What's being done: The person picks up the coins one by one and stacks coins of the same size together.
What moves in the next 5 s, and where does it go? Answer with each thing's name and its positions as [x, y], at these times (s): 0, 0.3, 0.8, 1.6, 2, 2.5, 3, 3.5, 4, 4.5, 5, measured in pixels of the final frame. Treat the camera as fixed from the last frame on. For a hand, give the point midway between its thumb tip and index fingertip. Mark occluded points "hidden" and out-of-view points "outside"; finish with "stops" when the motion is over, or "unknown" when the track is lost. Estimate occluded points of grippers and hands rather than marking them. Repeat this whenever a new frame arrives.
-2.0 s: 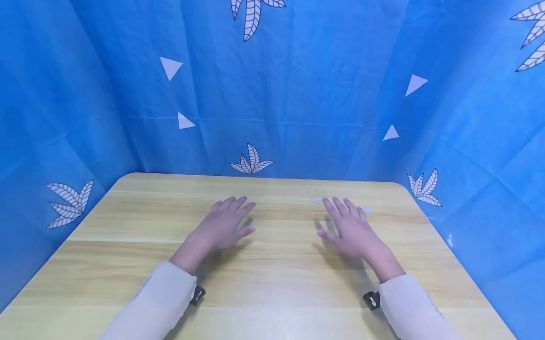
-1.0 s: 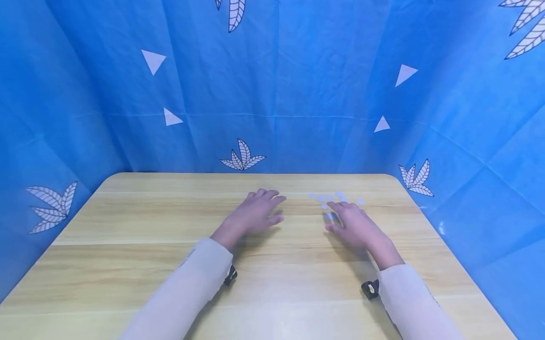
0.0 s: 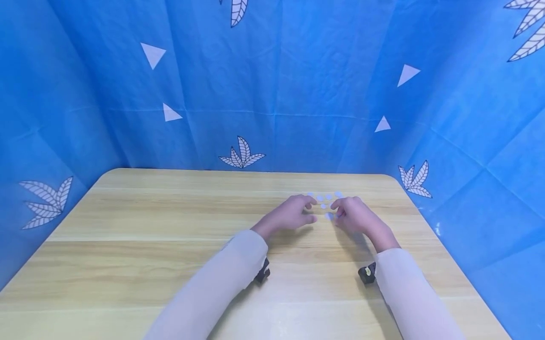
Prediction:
large silver coin: [330, 216] [330, 216] [329, 215] [330, 216] [328, 219] [326, 225] [324, 230] [319, 234] stops
left hand: [314, 212] [317, 214] [324, 215] [325, 217] [325, 220] [322, 226] [319, 231] [315, 236] stops
right hand: [332, 215] [330, 217] [330, 217] [329, 218] [329, 221] [326, 227] [323, 232] [320, 236] stops

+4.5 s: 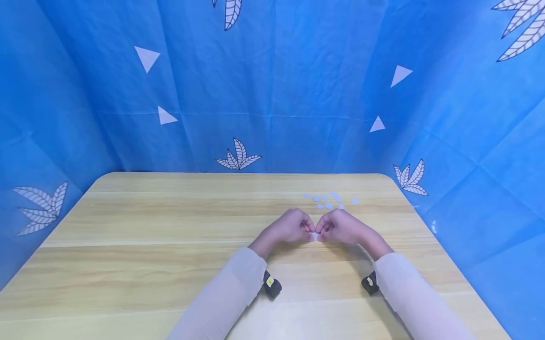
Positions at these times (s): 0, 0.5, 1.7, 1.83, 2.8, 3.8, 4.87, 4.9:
right hand: [316, 238] [317, 238] [342, 207] [346, 203] [353, 201] stops

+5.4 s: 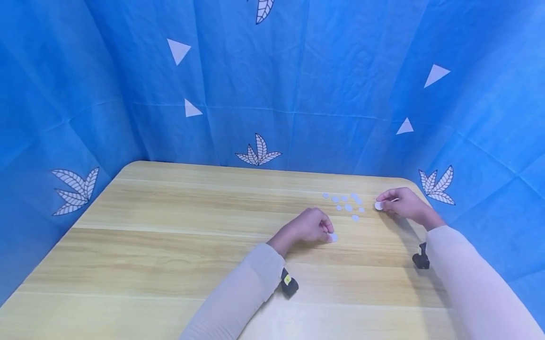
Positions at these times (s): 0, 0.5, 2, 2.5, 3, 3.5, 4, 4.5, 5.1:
large silver coin: [378, 205] [376, 213] [351, 233] [340, 236] [337, 237] [335, 236] stops
right hand: [375, 205] [374, 211] [349, 232] [339, 234] [336, 236] [334, 236] [334, 235] [334, 233] [339, 233]

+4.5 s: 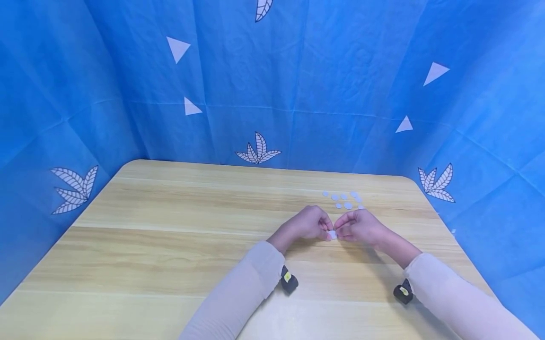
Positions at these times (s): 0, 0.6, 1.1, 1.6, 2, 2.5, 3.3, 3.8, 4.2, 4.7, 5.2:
right hand: [334, 231] [339, 231] [345, 224] [351, 214] [358, 202] [357, 193] [349, 193] [349, 193] [349, 193] [352, 190] [354, 188]

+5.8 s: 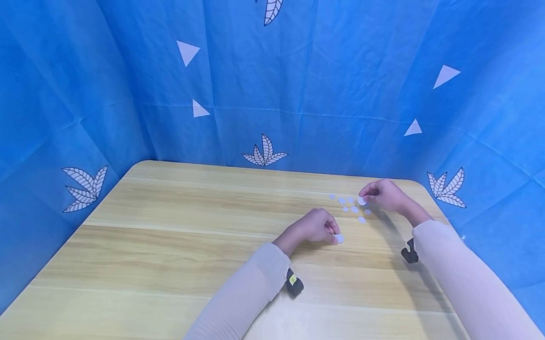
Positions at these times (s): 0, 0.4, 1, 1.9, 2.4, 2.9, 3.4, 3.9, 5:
large silver coin: [362, 200] [362, 208] [359, 217] [350, 231] [344, 237] [342, 236] stops
right hand: [360, 198] [360, 206] [356, 215] [347, 229] [343, 235] [342, 236] [340, 236] [341, 236] [346, 232]

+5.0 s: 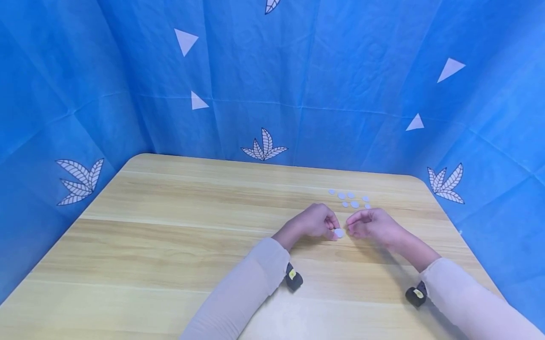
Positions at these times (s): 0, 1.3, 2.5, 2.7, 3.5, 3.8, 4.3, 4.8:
right hand: [346, 228] [362, 204] [352, 205] stops

